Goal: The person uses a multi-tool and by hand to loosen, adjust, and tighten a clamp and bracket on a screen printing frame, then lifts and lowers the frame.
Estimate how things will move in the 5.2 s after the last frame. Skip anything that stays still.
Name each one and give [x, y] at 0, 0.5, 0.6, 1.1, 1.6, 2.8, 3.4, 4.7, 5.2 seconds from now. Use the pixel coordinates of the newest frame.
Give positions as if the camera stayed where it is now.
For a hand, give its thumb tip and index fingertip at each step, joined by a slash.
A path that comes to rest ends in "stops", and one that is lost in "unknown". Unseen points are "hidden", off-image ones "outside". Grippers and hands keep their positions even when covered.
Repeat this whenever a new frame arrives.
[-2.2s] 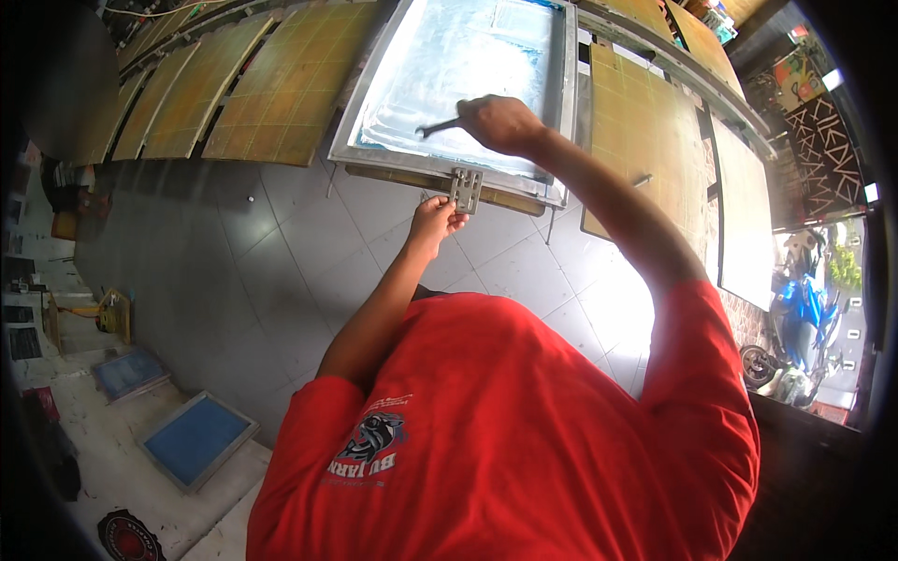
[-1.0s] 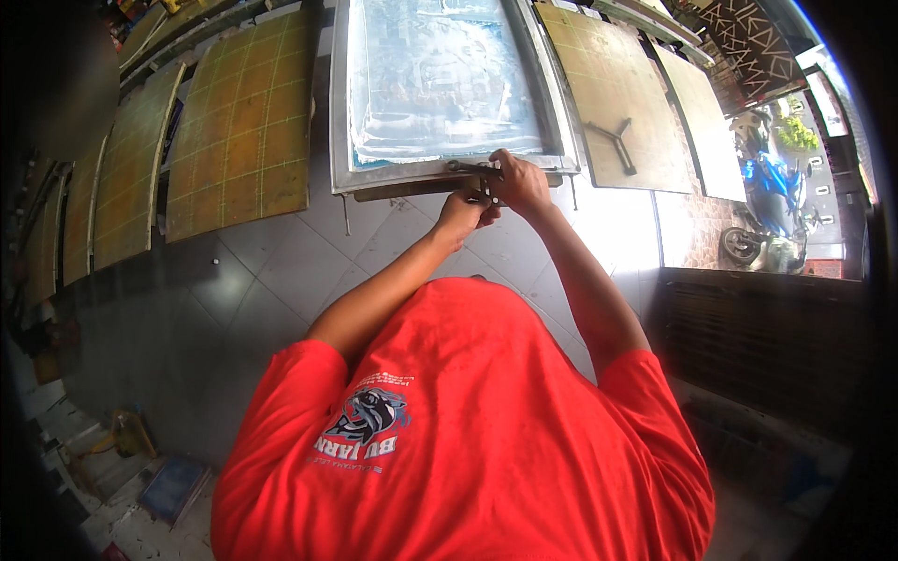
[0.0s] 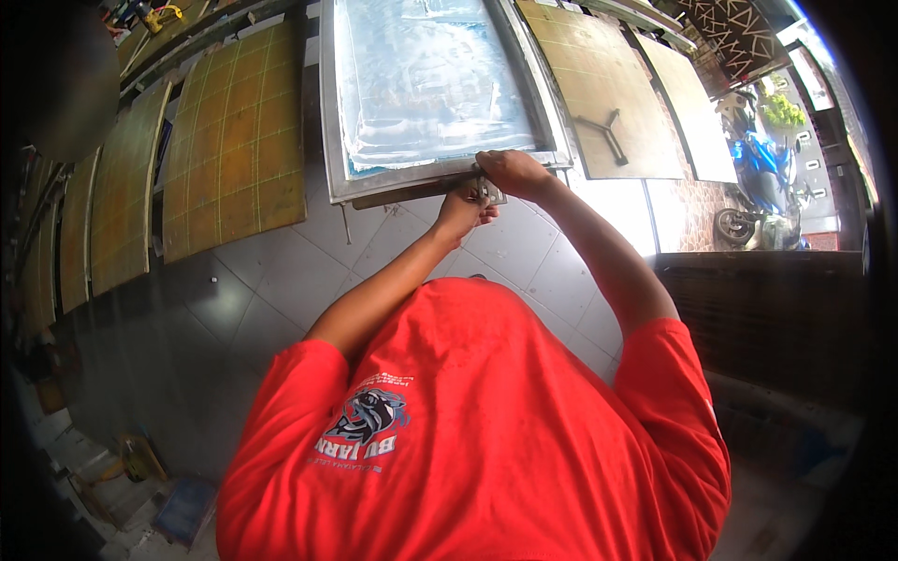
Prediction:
open-end metal wrench: [477, 168] [468, 174] [466, 171] [484, 179] [480, 179] [597, 137] [636, 149] [619, 138] [630, 143]
slotted metal bracket: [487, 191] [486, 190] [483, 187] [483, 188] [480, 190] [581, 160] [598, 137] [597, 100] [597, 100]
left hand: [488, 197]/[492, 194] [489, 196]/[494, 195] [488, 195]/[493, 194] [487, 193]/[493, 193] [487, 193]/[491, 194] [567, 174]/[567, 177] [593, 149]/[594, 150] [392, 225]/[384, 220] [356, 220]/[346, 209]
right hand: [489, 169]/[488, 163] [489, 178]/[486, 166] [490, 177]/[488, 166] [491, 177]/[483, 168] [491, 181]/[484, 170] [598, 146]/[598, 152] [642, 163]/[639, 163] [627, 156]/[627, 143] [558, 164]/[562, 159]

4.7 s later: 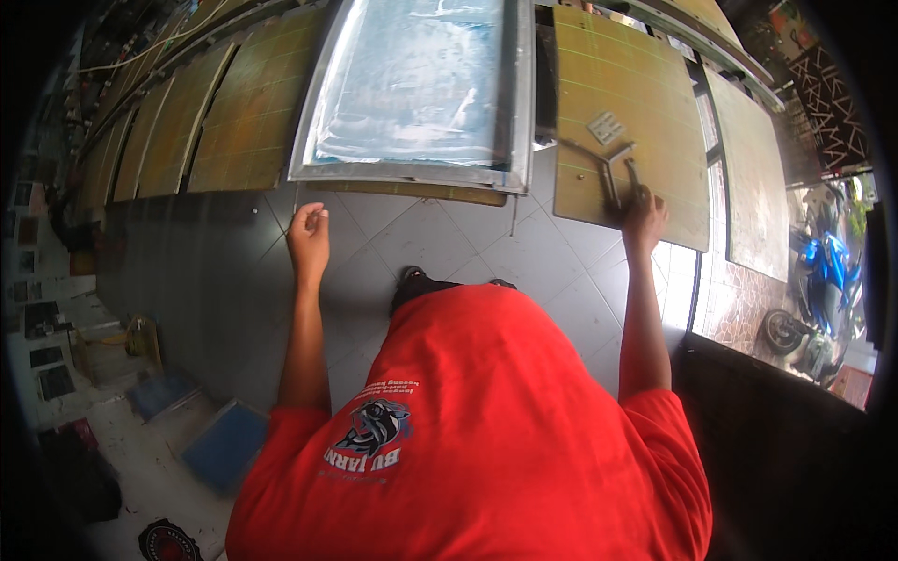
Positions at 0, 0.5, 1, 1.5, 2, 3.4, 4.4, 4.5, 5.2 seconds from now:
open-end metal wrench: [634, 178] [637, 185] [637, 185] [637, 185] [637, 185] [637, 185] [656, 183] [645, 204] [556, 215]
left hand: [324, 211]/[321, 205] [303, 200]/[298, 189] [307, 193]/[301, 172] [306, 193]/[303, 172] [307, 192]/[297, 175] [304, 201]/[308, 208] [320, 325]/[320, 328] [307, 298]/[308, 300] [307, 155]/[303, 150]
right hand: [637, 202]/[642, 187] [514, 187]/[523, 184] [514, 186]/[520, 189] [488, 182]/[497, 183] [433, 178]/[443, 180] [530, 221]/[532, 220] [651, 202]/[652, 200] [641, 225]/[637, 216] [578, 226]/[573, 225]

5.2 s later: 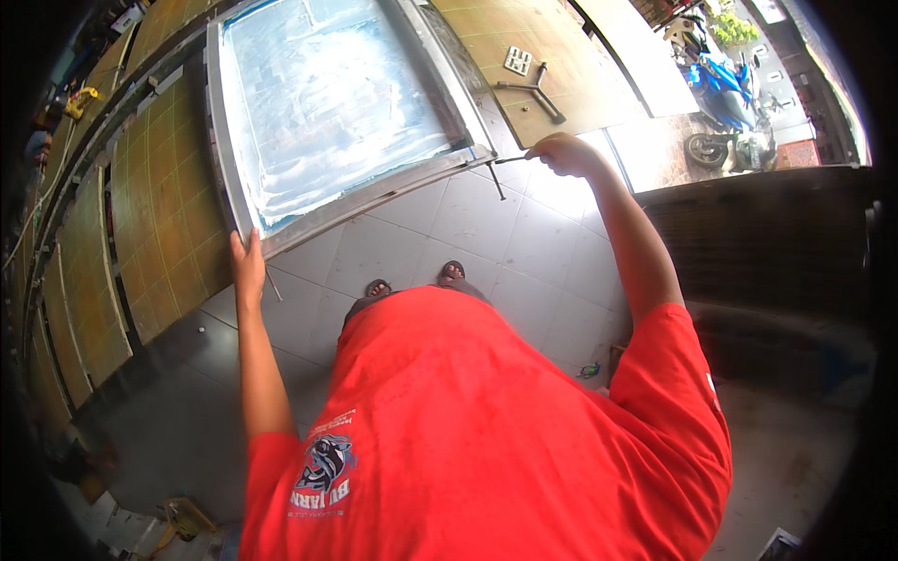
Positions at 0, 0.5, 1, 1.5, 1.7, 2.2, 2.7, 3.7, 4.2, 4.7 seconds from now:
open-end metal wrench: [516, 158] [519, 157] [512, 159] [499, 159] [497, 164] [496, 162] [485, 219] [519, 181] [513, 176] [501, 158]
left hand: [251, 230]/[240, 229] [259, 221]/[257, 225] [262, 221]/[257, 227] [263, 221]/[259, 226] [264, 218]/[265, 222] [256, 216]/[262, 220] [260, 219]/[267, 224] [254, 218]/[257, 222] stops
right hand: [538, 159]/[532, 159] [534, 151]/[535, 153] [534, 161]/[525, 162] [514, 152]/[515, 159] [512, 152]/[511, 153] [512, 155]/[506, 154] [478, 222]/[474, 227] [508, 180]/[501, 190] [506, 177]/[495, 187] [494, 159]/[487, 166]

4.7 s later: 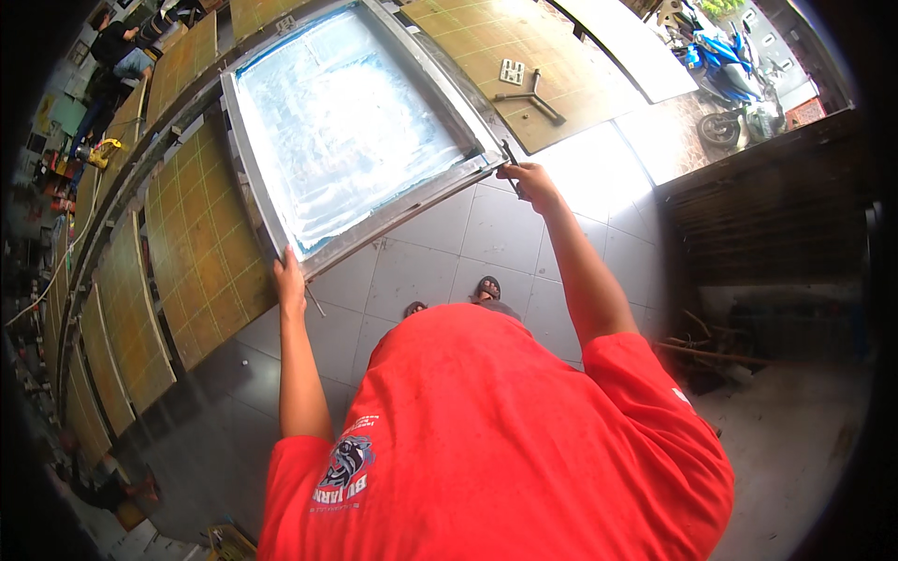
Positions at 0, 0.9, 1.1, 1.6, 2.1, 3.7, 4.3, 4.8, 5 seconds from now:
open-end metal wrench: [512, 164] [516, 160] [511, 159] [524, 154] [536, 149] hidden hidden [307, 274] [298, 275]
aluminium screen printing frame: [345, 123] [347, 125] [347, 126] [347, 125] [345, 127] [298, 156] [305, 131] [314, 121] [320, 119]
left hand: [286, 247]/[291, 251] [285, 248]/[287, 254] [284, 247]/[286, 252] [287, 246]/[287, 253] [291, 242]/[288, 251] [321, 286]/[306, 277] [317, 276]/[312, 270] [314, 265]/[310, 270] [304, 263]/[306, 275]
right hand: [506, 166]/[501, 174] [505, 168]/[500, 174] [505, 170]/[500, 175] [513, 160]/[507, 167] [536, 152]/[526, 158] [318, 267]/[319, 266] [311, 279]/[305, 273] [474, 134]/[491, 120] [479, 135]/[494, 131]

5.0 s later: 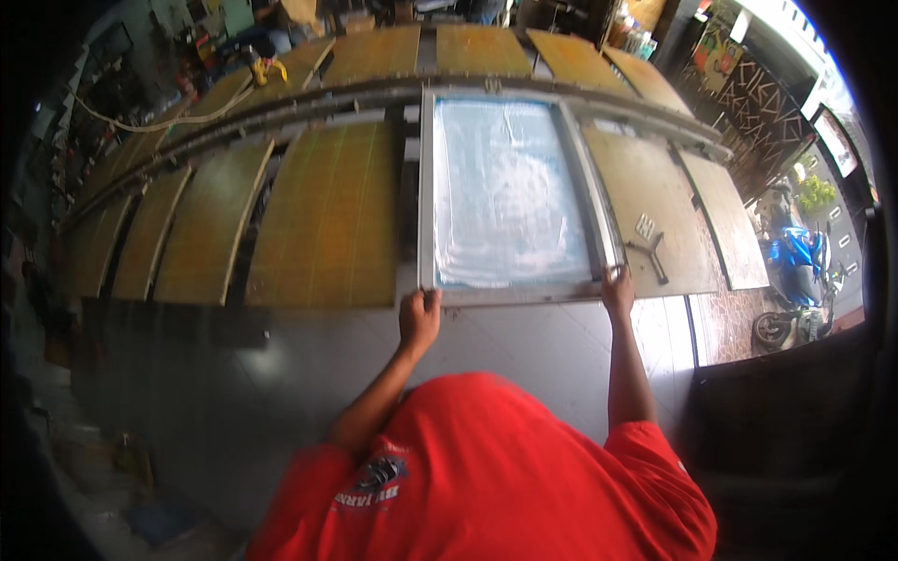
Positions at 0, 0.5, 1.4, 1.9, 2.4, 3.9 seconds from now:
open-end metal wrench: [425, 297] [422, 286] [374, 308] [406, 320] [413, 323] [416, 361]
aluminium screen printing frame: [508, 189] [511, 211] [509, 208] [514, 214] stops
left hand: [438, 292]/[430, 301] [440, 277]/[432, 302] [391, 290]/[391, 314] [427, 316]/[424, 319] [430, 315]/[430, 320] [423, 338]/[429, 346]
right hand: [607, 268]/[617, 270] [616, 264]/[614, 274] [624, 265]/[619, 269] [636, 269]/[612, 272] [648, 298]/[624, 299] [617, 323]/[610, 322]

